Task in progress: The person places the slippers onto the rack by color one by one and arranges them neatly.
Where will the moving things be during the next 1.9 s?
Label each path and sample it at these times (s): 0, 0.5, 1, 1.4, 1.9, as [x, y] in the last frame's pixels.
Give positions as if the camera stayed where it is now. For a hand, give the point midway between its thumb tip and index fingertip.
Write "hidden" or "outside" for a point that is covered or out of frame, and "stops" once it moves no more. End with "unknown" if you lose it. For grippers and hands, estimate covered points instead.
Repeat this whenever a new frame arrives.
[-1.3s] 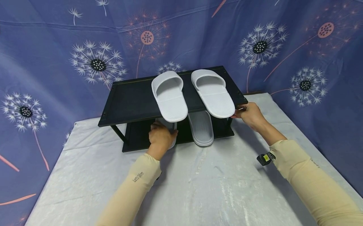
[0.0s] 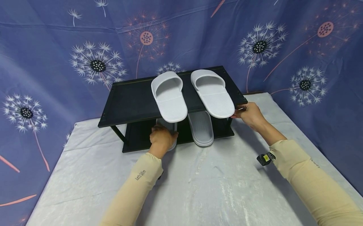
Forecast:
left hand: [168, 129] [169, 129] [168, 128] [165, 127] [154, 129]

